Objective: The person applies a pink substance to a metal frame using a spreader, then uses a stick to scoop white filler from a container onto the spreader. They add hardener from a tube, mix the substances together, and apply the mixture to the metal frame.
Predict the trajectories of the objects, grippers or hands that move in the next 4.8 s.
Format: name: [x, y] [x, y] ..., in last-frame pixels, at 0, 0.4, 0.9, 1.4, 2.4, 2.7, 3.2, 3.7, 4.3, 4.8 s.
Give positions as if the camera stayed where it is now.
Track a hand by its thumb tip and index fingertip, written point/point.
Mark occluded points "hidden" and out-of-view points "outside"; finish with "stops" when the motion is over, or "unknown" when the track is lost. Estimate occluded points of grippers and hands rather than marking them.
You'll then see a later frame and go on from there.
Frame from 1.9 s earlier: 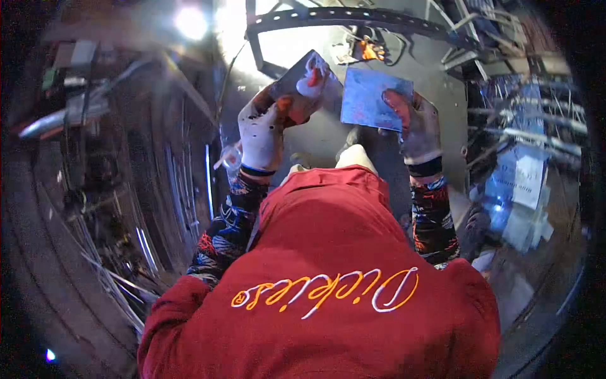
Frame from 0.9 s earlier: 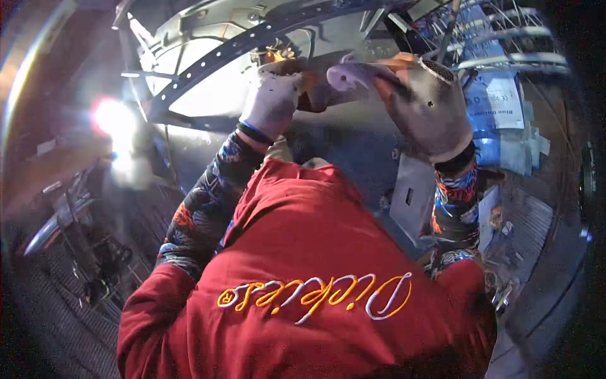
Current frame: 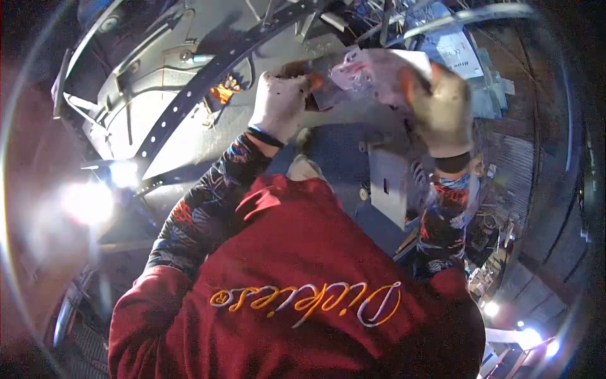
metal spreader with a blob of pink filler: [333, 81] [391, 61] [414, 58] [409, 43] outside outside outside outside outside outside
flat bluish metal spreader: [394, 78] [433, 58] [444, 56] [439, 39] outside outside outside outside outside [396, 2]
left hand: [308, 86]/[314, 81] [371, 68]/[378, 55] [401, 56]/[403, 52] [390, 42]/[393, 40] outside outside outside outside outside outside
right hand: [397, 77]/[404, 70] [434, 58]/[441, 56] [448, 58]/[448, 53] [444, 44]/[443, 37] outside outside outside outside outside [412, 1]/outside

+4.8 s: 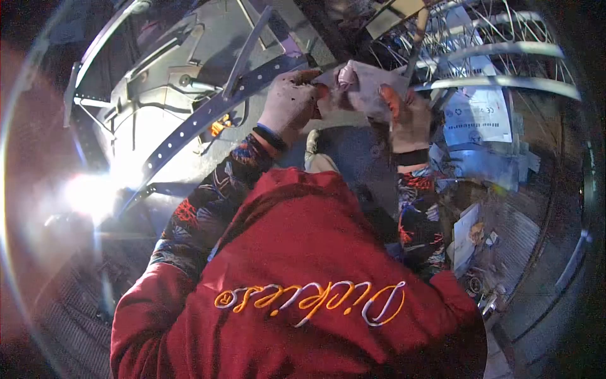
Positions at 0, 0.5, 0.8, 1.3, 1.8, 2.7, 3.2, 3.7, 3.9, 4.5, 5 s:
metal spreader with a blob of pink filler: [330, 88] [348, 80] [352, 80] [352, 87] [360, 87] [351, 81] [331, 89] [331, 85] [337, 89] [325, 56] [343, 69]
flat bluish metal spreader: [375, 91] [385, 70] [380, 76] [391, 73] [385, 94] [360, 102] [393, 73] [375, 96] [383, 105] [408, 92] [380, 83]
left hand: [321, 88]/[323, 77] [326, 86]/[331, 75] [336, 80]/[339, 67] [320, 87]/[331, 80] [349, 93]/[348, 88] [335, 111]/[339, 100] [303, 84]/[309, 69] [317, 72]/[315, 66] [318, 76]/[318, 63] [294, 59]/[295, 46] [329, 81]/[329, 64]
right hand: [400, 91]/[391, 85] [413, 85]/[392, 65] [415, 88]/[388, 70] [426, 84]/[397, 63] [388, 92]/[384, 93] [382, 101]/[370, 102] [428, 97]/[423, 87] [404, 105]/[389, 80] [432, 113]/[409, 89] [425, 107]/[412, 96] [396, 101]/[392, 89]

